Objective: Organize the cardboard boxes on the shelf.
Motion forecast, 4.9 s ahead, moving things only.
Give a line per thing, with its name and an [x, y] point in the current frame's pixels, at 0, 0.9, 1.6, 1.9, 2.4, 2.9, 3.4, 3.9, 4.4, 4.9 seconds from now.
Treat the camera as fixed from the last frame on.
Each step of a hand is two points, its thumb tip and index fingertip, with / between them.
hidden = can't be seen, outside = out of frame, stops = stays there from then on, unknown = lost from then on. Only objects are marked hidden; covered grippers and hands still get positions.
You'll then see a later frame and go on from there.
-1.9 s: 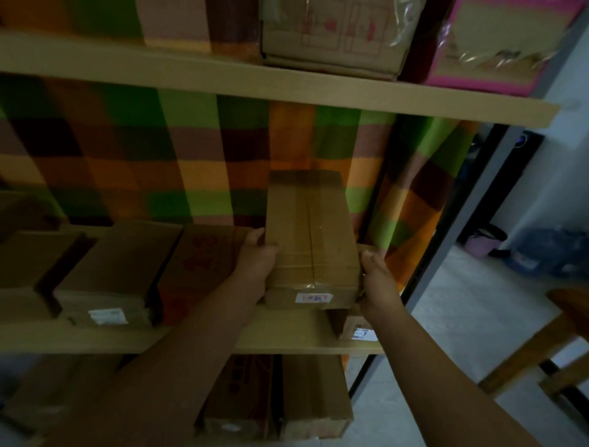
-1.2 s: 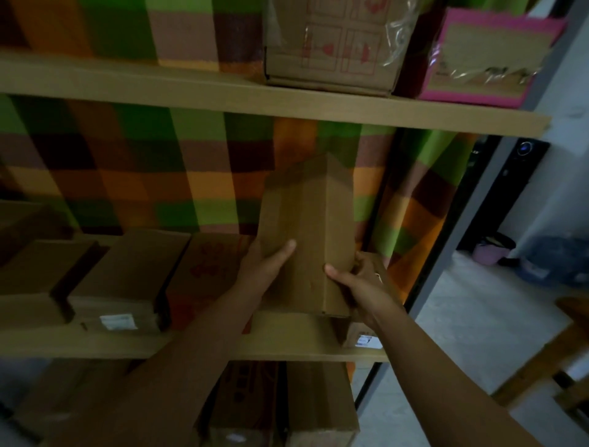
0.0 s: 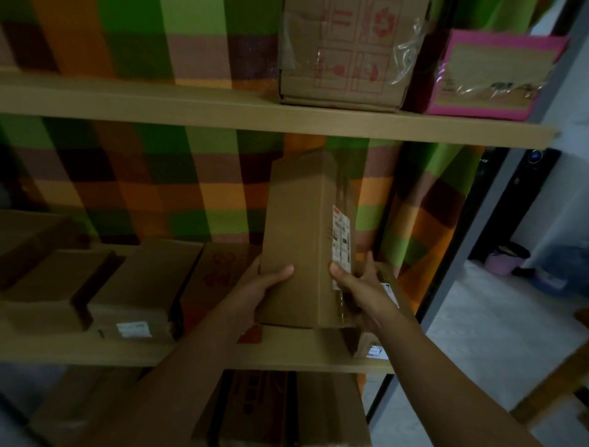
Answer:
long taped cardboard box: [308, 240] [317, 278] [323, 262] [320, 263] [319, 267] [317, 297] [317, 304] [293, 308] stops
red and brown cardboard box: [217, 286] [217, 286] [217, 286] [217, 286] [217, 286] [217, 286] [217, 286] [229, 291] [226, 287] [222, 264]
left hand: [297, 270]/[290, 250] [292, 261]/[285, 270] [289, 278]/[284, 249] [288, 269]/[280, 254] [286, 267]/[287, 260] [290, 281]/[293, 274] [296, 287]/[302, 277] [210, 263]/[211, 267] [215, 281]/[212, 268] [195, 259]/[198, 256]
right hand: [324, 266]/[361, 246] [341, 275]/[338, 268] [351, 298]/[353, 254] [346, 277]/[347, 256] [346, 281]/[345, 261] [347, 287]/[346, 276] [341, 282]/[339, 271] [272, 283]/[268, 266] [243, 290]/[255, 289] [250, 272]/[260, 259]

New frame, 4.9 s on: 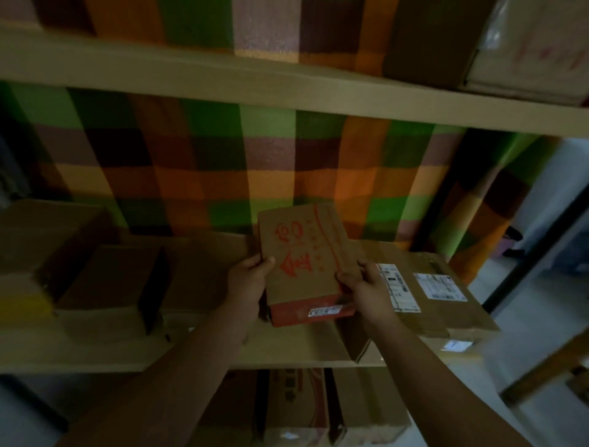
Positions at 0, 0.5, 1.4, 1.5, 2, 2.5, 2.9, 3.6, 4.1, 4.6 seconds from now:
red and brown cardboard box: [305, 264] [312, 240] [315, 253] [313, 255] [316, 261] [313, 263] [313, 250] [323, 258] [322, 263] [311, 275]
left hand: [275, 258]/[273, 254] [279, 246]/[269, 221] [318, 252]/[289, 234] [317, 264]/[280, 237] [313, 273]/[292, 238] [300, 261]/[276, 216] [310, 241]/[263, 212] [266, 264]/[277, 238] [272, 252]/[279, 240] [266, 257]/[272, 255]
right hand: [338, 272]/[345, 257] [359, 254]/[363, 246] [339, 265]/[343, 245] [351, 253]/[338, 252] [374, 286]/[359, 227] [340, 267]/[348, 248] [344, 265]/[355, 246] [344, 278]/[377, 223] [346, 272]/[363, 230] [337, 270]/[337, 252]

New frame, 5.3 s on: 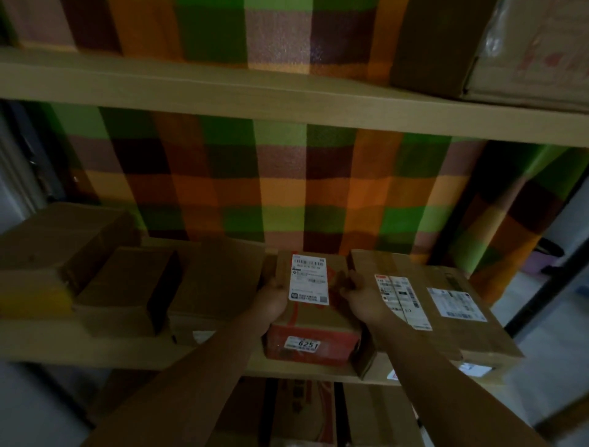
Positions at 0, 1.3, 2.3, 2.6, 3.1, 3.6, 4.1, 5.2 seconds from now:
red and brown cardboard box: [311, 306] [325, 305] stops
medium brown cardboard box: [217, 290] [192, 253] [167, 240] [164, 248] [178, 246] [169, 245] [162, 252] [184, 295]
left hand: [289, 280]/[286, 275] [176, 279]/[179, 273] [190, 266]/[184, 244] [167, 259]/[171, 244] [165, 250]/[174, 241] [168, 267]/[166, 253] [158, 264]/[155, 262] [182, 286]/[196, 291]
right hand: [342, 287]/[342, 269] [216, 279]/[229, 269] [200, 269]/[208, 252] [179, 273]/[228, 244] [190, 276]/[250, 243] [206, 281]/[237, 240] [202, 295]/[237, 249] [228, 297]/[244, 279]

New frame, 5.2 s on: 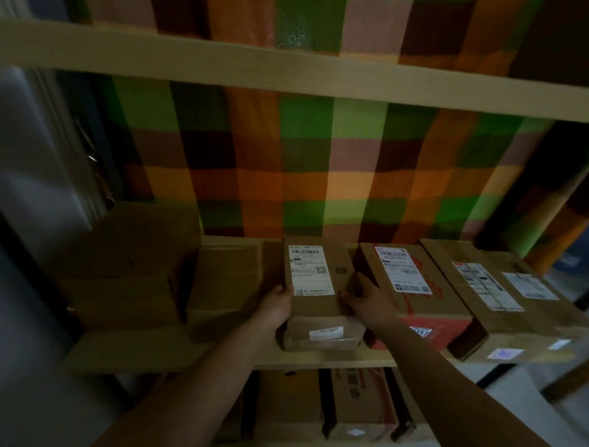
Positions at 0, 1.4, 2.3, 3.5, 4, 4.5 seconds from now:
small brown cardboard box: [225, 290] [223, 260] [239, 232] [241, 261] [250, 247] [257, 247]
left hand: [293, 282]/[298, 287] [204, 250]/[204, 262] [232, 247]/[218, 234] [213, 249]/[221, 253] [219, 265]/[220, 240] [224, 262]/[230, 244]
right hand: [343, 291]/[348, 273] [264, 260]/[255, 253] [284, 246]/[274, 248] [276, 262]/[276, 255] [282, 271]/[287, 250] [288, 267]/[293, 248]

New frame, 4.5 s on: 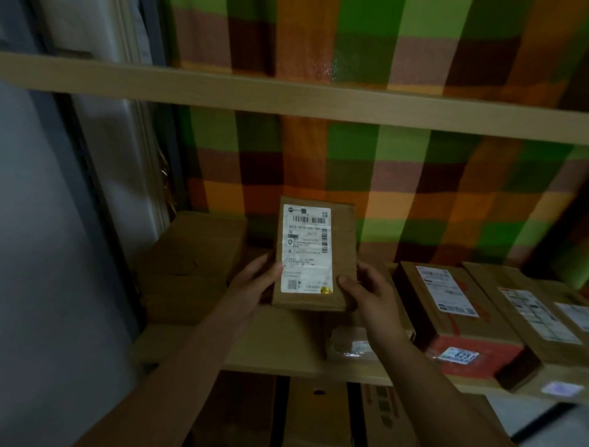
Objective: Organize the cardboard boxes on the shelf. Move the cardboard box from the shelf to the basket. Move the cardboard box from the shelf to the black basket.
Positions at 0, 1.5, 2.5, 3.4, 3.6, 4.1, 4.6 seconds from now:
small brown cardboard box: [315, 254] hidden outside outside outside hidden hidden
right hand: [340, 276]/[344, 259] outside outside outside outside [249, 363]/[242, 354] [289, 275]/[287, 273]

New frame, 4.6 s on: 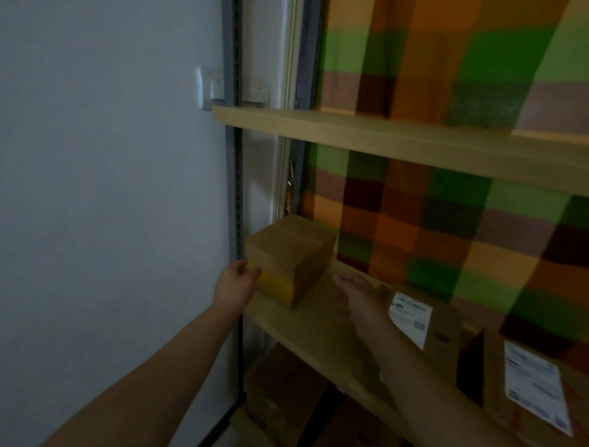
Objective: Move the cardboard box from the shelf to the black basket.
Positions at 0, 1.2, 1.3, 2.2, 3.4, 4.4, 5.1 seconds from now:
cardboard box with yellow tape: [290, 258] [294, 264] [293, 266] [303, 244] [304, 234] [298, 235] [306, 239]
left hand: [259, 264]/[247, 260] [280, 245]/[271, 255] [286, 252]/[277, 258] [272, 241]/[268, 242] [297, 243]/[290, 216] [278, 236]/[277, 215] [284, 230]/[282, 229]
right hand: [333, 275]/[333, 274] [313, 266]/[325, 277] [311, 267]/[322, 276] [320, 261]/[362, 254] [314, 242]/[339, 231] [308, 233]/[363, 229] [321, 250]/[347, 236]

